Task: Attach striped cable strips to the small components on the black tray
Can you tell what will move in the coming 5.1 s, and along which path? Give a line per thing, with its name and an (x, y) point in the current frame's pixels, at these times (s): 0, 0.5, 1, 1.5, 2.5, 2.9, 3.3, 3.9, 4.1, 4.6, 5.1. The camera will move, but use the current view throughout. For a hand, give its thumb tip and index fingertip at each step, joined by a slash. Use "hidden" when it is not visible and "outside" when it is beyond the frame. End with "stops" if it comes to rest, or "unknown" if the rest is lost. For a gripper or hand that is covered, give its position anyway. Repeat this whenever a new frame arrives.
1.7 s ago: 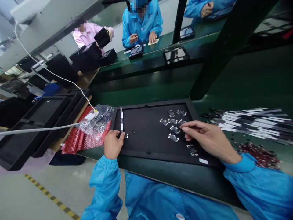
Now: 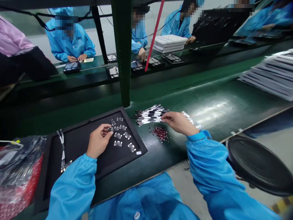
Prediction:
small black circuit board: (110, 129) (114, 129) (115, 132) (112, 130) (118, 136) (119, 136) (119, 136) (119, 137) (120, 135) (114, 130) (112, 130)
black and white striped cable strip: hidden hidden (144, 119) (149, 112) (129, 134) (130, 135) (130, 135) (130, 136) (131, 135) (124, 115) (113, 120)
left hand: (113, 132)/(111, 127) (118, 131)/(116, 126) (117, 134)/(115, 129) (114, 131)/(111, 129) (123, 136)/(121, 134) (122, 136)/(121, 135) (123, 136)/(122, 135) (121, 136)/(122, 136) (121, 136)/(122, 136) (118, 132)/(116, 131) (116, 131)/(113, 131)
right hand: (163, 120)/(161, 121) (144, 123)/(142, 125) (146, 118)/(146, 121) (149, 112)/(149, 109) (126, 135)/(122, 127) (126, 136)/(122, 128) (125, 136)/(122, 128) (125, 136)/(120, 129) (126, 135)/(120, 129) (148, 116)/(144, 114) (153, 124)/(154, 125)

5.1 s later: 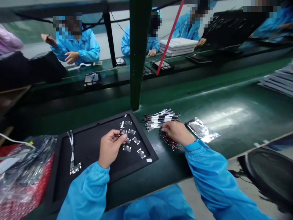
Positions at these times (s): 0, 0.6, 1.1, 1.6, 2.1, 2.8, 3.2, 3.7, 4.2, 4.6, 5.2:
small black circuit board: (122, 133) (118, 135) (126, 138) (129, 141) (127, 141) (128, 142) stops
black and white striped cable strip: (123, 123) (117, 123) (121, 125) (122, 126) (124, 128) (128, 127) (127, 127) (124, 126) (123, 127) (124, 127) (125, 129)
tiny component with red wires: (163, 130) (167, 126) (134, 143) (133, 140) stops
left hand: (127, 134)/(123, 134) (125, 136)/(121, 134) (126, 140)/(130, 140) (129, 142)/(133, 141) (129, 140)/(131, 143) (131, 141)/(132, 145) (131, 141)/(132, 144) (131, 141)/(128, 136) (131, 140)/(125, 131) (131, 141)/(126, 131) (132, 142)/(126, 130)
right hand: (163, 128)/(164, 130) (169, 122)/(168, 124) (137, 133)/(134, 125) (135, 141)/(134, 125) (135, 142)/(136, 122) (135, 142)/(131, 129) (134, 142)/(132, 143) (135, 140)/(135, 144) (135, 140)/(134, 144) stops

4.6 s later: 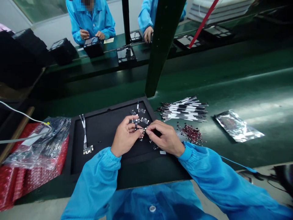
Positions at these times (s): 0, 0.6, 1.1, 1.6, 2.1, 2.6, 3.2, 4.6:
small black circuit board: (142, 131) (142, 132) (143, 131) (144, 131) (105, 138) (89, 151) (84, 150) (84, 150)
black and white striped cable strip: (137, 115) (138, 116) (138, 117) (139, 117) (97, 118) (85, 133) (82, 131) (82, 131)
tiny component with red wires: (145, 130) (145, 130) (145, 130) (146, 130) (108, 137) (92, 151) hidden hidden
small black circuit board: (137, 141) (137, 141) (137, 141) (137, 141) (137, 141) (137, 141) (138, 138) (140, 128)
left hand: (144, 130)/(138, 118) (145, 132)/(139, 118) (146, 131)/(139, 118) (146, 132)/(140, 119) (109, 139)/(107, 129) (87, 149)/(82, 140) (139, 138)/(141, 135) (139, 127)/(143, 124)
right hand: (148, 131)/(148, 134) (146, 132)/(147, 134) (146, 131)/(147, 133) (146, 131)/(146, 133) (146, 132)/(144, 126) (146, 132)/(144, 128) (154, 119)/(152, 119) (202, 107)/(196, 104)

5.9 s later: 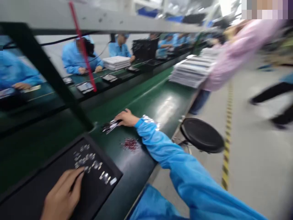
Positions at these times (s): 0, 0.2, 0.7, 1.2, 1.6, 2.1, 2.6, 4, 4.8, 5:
small black circuit board: (85, 170) (83, 176) (84, 178) (82, 179) (83, 177) (82, 177) (81, 181) (72, 177) (77, 184) (77, 185)
black and white striped cable strip: hidden hidden hidden hidden hidden (121, 115) (132, 157) (103, 157) (89, 171) (89, 171)
bundle of striped cable strips: (112, 125) (114, 128) (115, 128) (115, 128) (115, 128) (119, 128) stops
left hand: (81, 181)/(86, 173) (81, 180)/(86, 173) (80, 182)/(86, 174) (79, 181)/(83, 175) (79, 184)/(84, 176) (80, 184)/(84, 176) (79, 183)/(85, 176) (75, 179)/(77, 172) (79, 183)/(84, 178) (79, 179)/(85, 177)
right hand: (119, 126)/(114, 123) (120, 125)/(116, 122) (120, 128)/(120, 130) (120, 125)/(121, 128) (119, 125)/(119, 127) (123, 114)/(123, 116) (131, 156)/(128, 140) (99, 156)/(102, 159) (99, 165)/(81, 169) (98, 165)/(81, 172)

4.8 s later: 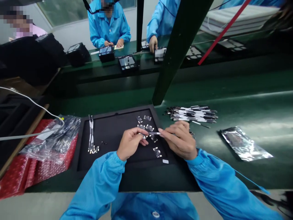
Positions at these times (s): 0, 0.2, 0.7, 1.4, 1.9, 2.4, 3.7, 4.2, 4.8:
small black circuit board: (144, 135) (145, 136) (149, 137) (147, 135) (148, 136) (150, 136) (150, 132) stops
black and white striped cable strip: (156, 133) (158, 134) (158, 137) (158, 136) (159, 137) (163, 138) (158, 136) (157, 133) (160, 136)
left hand: (144, 135)/(148, 134) (148, 134)/(150, 135) (151, 137)/(152, 139) (150, 136)/(149, 131) (151, 137)/(152, 135) (152, 138)/(153, 137) (151, 135)/(150, 132) unknown
right hand: (163, 134)/(159, 130) (162, 134)/(157, 131) (154, 137)/(151, 136) (154, 136)/(153, 138) (155, 137)/(153, 138) (157, 138)/(156, 138) (148, 137)/(148, 131) (147, 134)/(149, 130) (155, 137)/(151, 134)

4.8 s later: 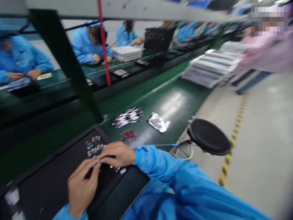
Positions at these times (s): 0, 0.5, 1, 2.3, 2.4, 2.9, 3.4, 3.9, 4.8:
small black circuit board: (97, 161) (100, 164) (100, 164) (99, 165) (100, 164) (101, 163) (99, 162) (84, 161) (76, 164)
black and white striped cable strip: (108, 159) (111, 160) (111, 161) (111, 159) (111, 159) (112, 159) (112, 157) (105, 140) (74, 151)
left hand: (100, 165)/(102, 162) (102, 167)/(105, 164) (102, 167)/(105, 163) (102, 165)/(102, 161) (102, 166)/(102, 162) (102, 167)/(105, 164) (99, 165)/(101, 162) (88, 162)/(82, 157) (80, 163)/(67, 162)
right hand: (101, 164)/(99, 162) (104, 165)/(98, 166) (105, 164)/(101, 165) (104, 165)/(100, 163) (104, 164)/(100, 164) (105, 163)/(104, 166) (104, 163)/(103, 161) (123, 127)/(120, 126) (133, 128)/(132, 129)

